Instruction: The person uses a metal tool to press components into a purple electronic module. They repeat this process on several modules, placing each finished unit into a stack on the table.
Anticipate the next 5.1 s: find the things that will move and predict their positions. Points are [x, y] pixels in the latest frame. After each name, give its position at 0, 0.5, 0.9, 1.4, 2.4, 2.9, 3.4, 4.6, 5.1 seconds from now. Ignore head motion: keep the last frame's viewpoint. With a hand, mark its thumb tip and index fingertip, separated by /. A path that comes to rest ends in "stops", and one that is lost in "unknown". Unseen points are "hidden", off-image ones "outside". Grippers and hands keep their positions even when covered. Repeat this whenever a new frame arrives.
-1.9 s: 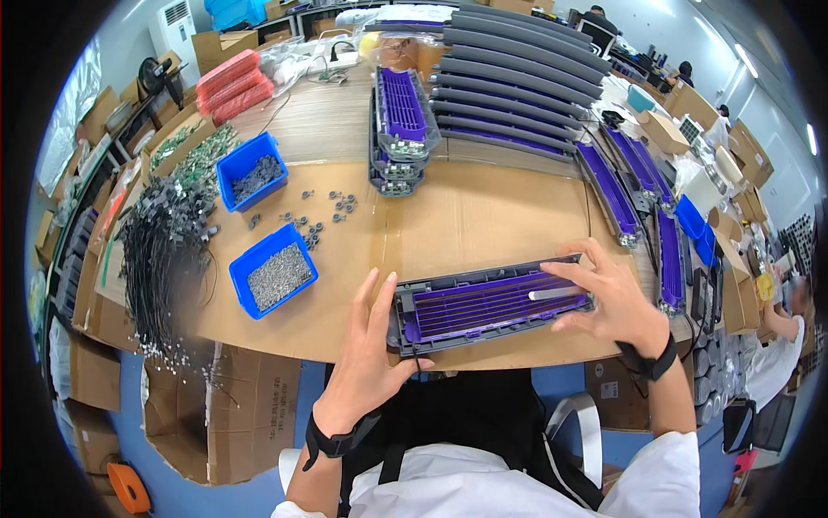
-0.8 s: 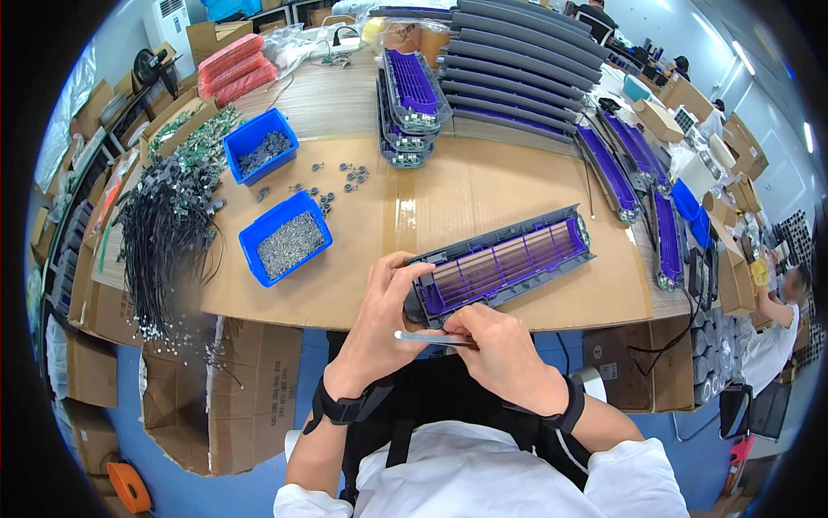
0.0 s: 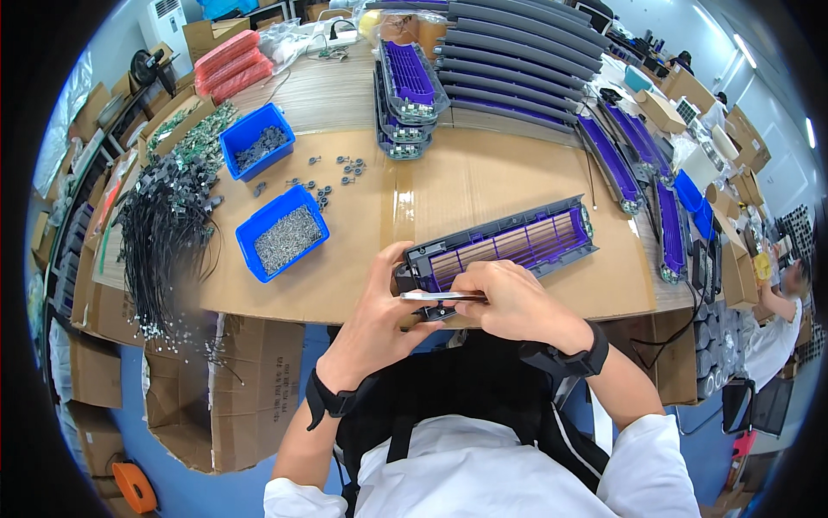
metal tweezers: [440, 297] [436, 342] [477, 327] [484, 319] [490, 307] [489, 315] [517, 318] [545, 280] [530, 287]
purple and grey electronic module: [498, 254] [500, 255] [498, 258] [498, 268] [479, 262] [472, 255] [465, 253] [449, 238] [447, 238]
left hand: [432, 327]/[437, 301] [430, 328]/[432, 309] [426, 326]/[435, 304] [409, 320]/[422, 304] [436, 300]/[456, 285] [441, 291]/[454, 275] [467, 302]/[491, 290] [510, 322]/[507, 307] [513, 321]/[508, 306]
right hand: [460, 308]/[460, 300] [465, 315]/[459, 309] [504, 301]/[475, 302] [511, 298]/[485, 294] [520, 293]/[493, 283] [520, 303]/[506, 292] [548, 305]/[524, 295] [538, 320]/[535, 320] [528, 299]/[533, 289]

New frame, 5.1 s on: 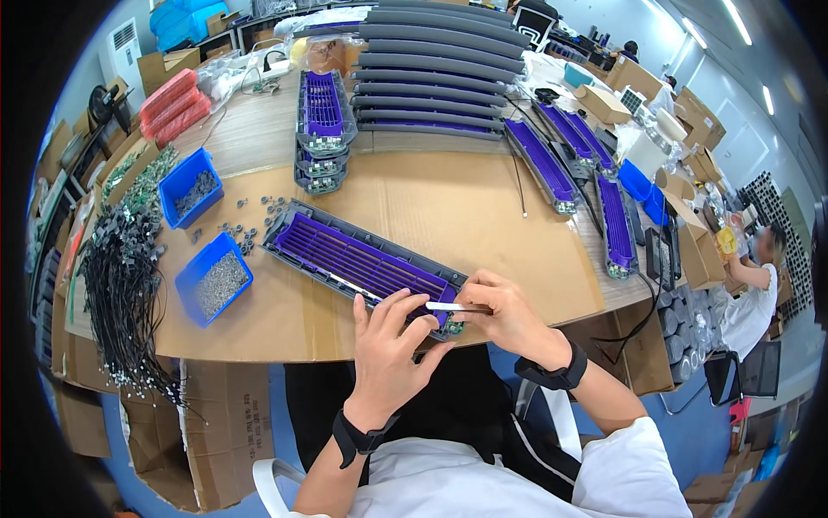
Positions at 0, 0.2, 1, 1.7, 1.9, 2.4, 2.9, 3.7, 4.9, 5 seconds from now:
metal tweezers: [458, 307] [458, 311] [443, 308] hidden hidden hidden [496, 284] [469, 283] [417, 314] [417, 316]
purple and grey electronic module: [366, 268] [365, 266] [370, 263] [376, 263] [377, 265] [379, 267] [378, 268] [386, 265] [369, 260] [370, 261]
right hand: [459, 319]/[462, 308] [460, 318]/[458, 308] [462, 315]/[457, 304] [489, 346]/[463, 308] [489, 354]/[459, 311] [486, 349]/[460, 309] [489, 305]/[484, 295] [447, 311]/[446, 307] [428, 319]/[445, 311] [440, 318]/[453, 310]

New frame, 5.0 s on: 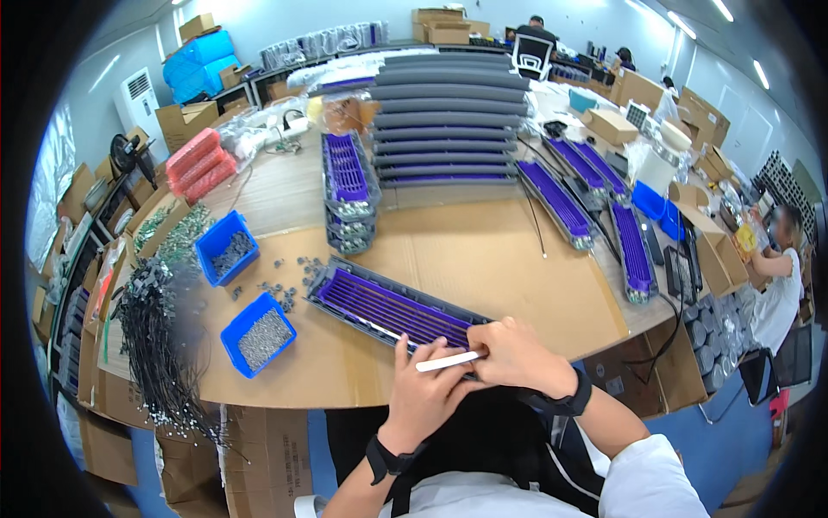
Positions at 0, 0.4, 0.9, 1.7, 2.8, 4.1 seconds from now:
metal tweezers: [450, 360] [464, 336] [392, 154] [608, 185] [537, 306] [449, 369]
purple and grey electronic module: [404, 315] [406, 323] [354, 159] stops
purple and grey electronic module: [633, 249] [633, 249] [633, 249] [633, 249] [495, 329] [484, 335]
left hand: [477, 383]/[465, 368] [452, 398]/[448, 375] [403, 360]/[390, 336] [401, 360]/[398, 349] [403, 369]/[370, 336] [432, 385]/[410, 337]
right hand: [471, 360]/[483, 352] [473, 344]/[477, 324] [384, 174]/[403, 185] [610, 203]/[616, 206] [554, 309]/[550, 295] [465, 384]/[458, 371]

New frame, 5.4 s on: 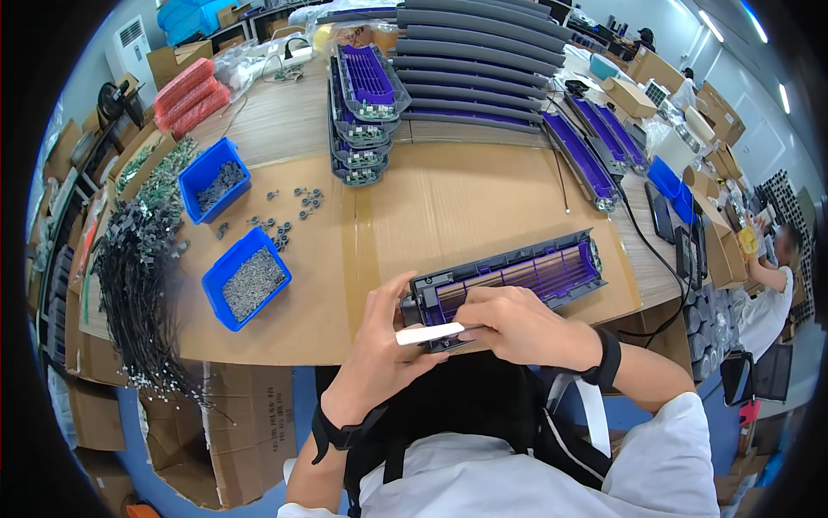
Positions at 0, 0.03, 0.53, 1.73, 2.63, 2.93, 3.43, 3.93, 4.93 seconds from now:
metal tweezers: [433, 333] [437, 345] [457, 363] [450, 338] [488, 334] [472, 329] [492, 321] [493, 323] [490, 297]
purple and grey electronic module: [505, 287] [504, 287] [507, 289] [457, 283] [454, 282] [443, 276] stops
left hand: [441, 358]/[440, 333] [440, 358]/[439, 334] [439, 355]/[439, 335] [408, 326]/[423, 310] [406, 323]/[424, 307] [442, 327]/[460, 306] [446, 316]/[456, 302] stops
right hand: [470, 336]/[465, 331] [473, 337]/[466, 332] [486, 337]/[470, 332] [483, 313]/[467, 302] [525, 322]/[498, 315] [507, 318]/[487, 308] [521, 306]/[505, 294] [526, 310]/[503, 304] [518, 304]/[516, 297]

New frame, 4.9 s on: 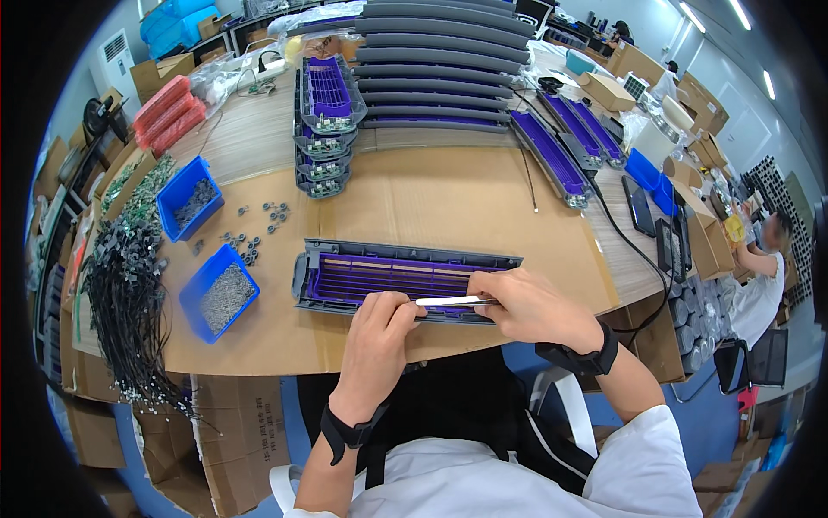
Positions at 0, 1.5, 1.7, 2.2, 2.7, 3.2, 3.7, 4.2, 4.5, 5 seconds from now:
metal tweezers: [454, 302] [472, 333] [485, 302] [487, 301] [475, 297] [477, 303] [473, 308] [482, 298] [481, 306] [475, 306]
purple and grey electronic module: [408, 282] [392, 277] stops
left hand: [411, 324]/[416, 313] [438, 330]/[456, 316] [437, 332]/[453, 320] [430, 331]/[450, 322] [474, 343]/[467, 322] [479, 339]/[468, 324] [475, 339]/[470, 322] stops
right hand: [484, 307]/[481, 300] [500, 328]/[484, 318] [498, 320]/[494, 312] [496, 332]/[494, 337] [484, 310]/[487, 299] [484, 311]/[484, 302] [488, 307]/[485, 300] [490, 306]/[490, 299] [488, 307]/[488, 302] [485, 306]/[483, 301]

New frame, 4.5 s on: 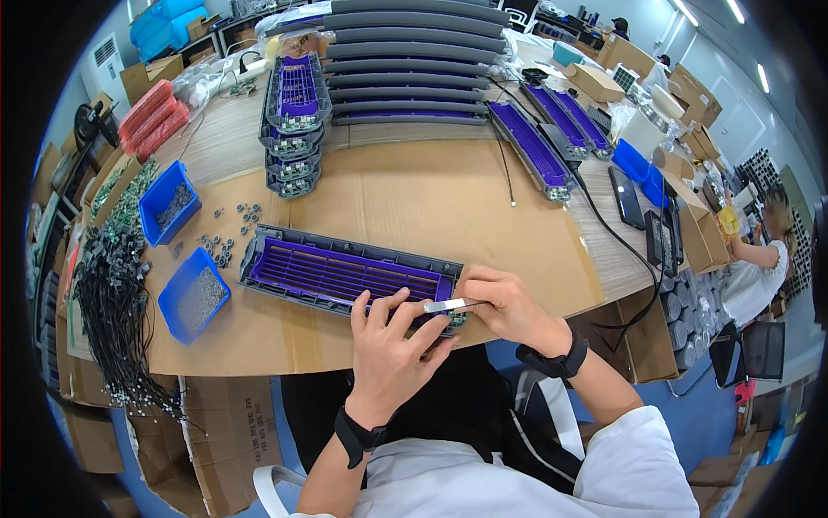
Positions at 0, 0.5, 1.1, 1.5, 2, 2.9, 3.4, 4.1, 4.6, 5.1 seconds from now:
metal tweezers: [454, 304] [447, 304] [450, 307] [446, 314] [479, 285] hidden hidden [527, 311] [480, 288] [444, 276]
left hand: [449, 337]/[444, 320] [443, 338]/[444, 318] [445, 337]/[446, 317] [442, 339]/[445, 320] [441, 340]/[444, 319] [445, 344]/[440, 323] [446, 341]/[441, 319] [440, 337]/[426, 323] stops
right hand: [462, 305]/[461, 300] [459, 305]/[456, 300] [462, 304]/[462, 300] [469, 304]/[461, 303] [495, 305]/[488, 286] [487, 335]/[452, 298] [485, 332]/[457, 293] [478, 317]/[471, 309] [455, 313]/[450, 306] [438, 308]/[440, 305]

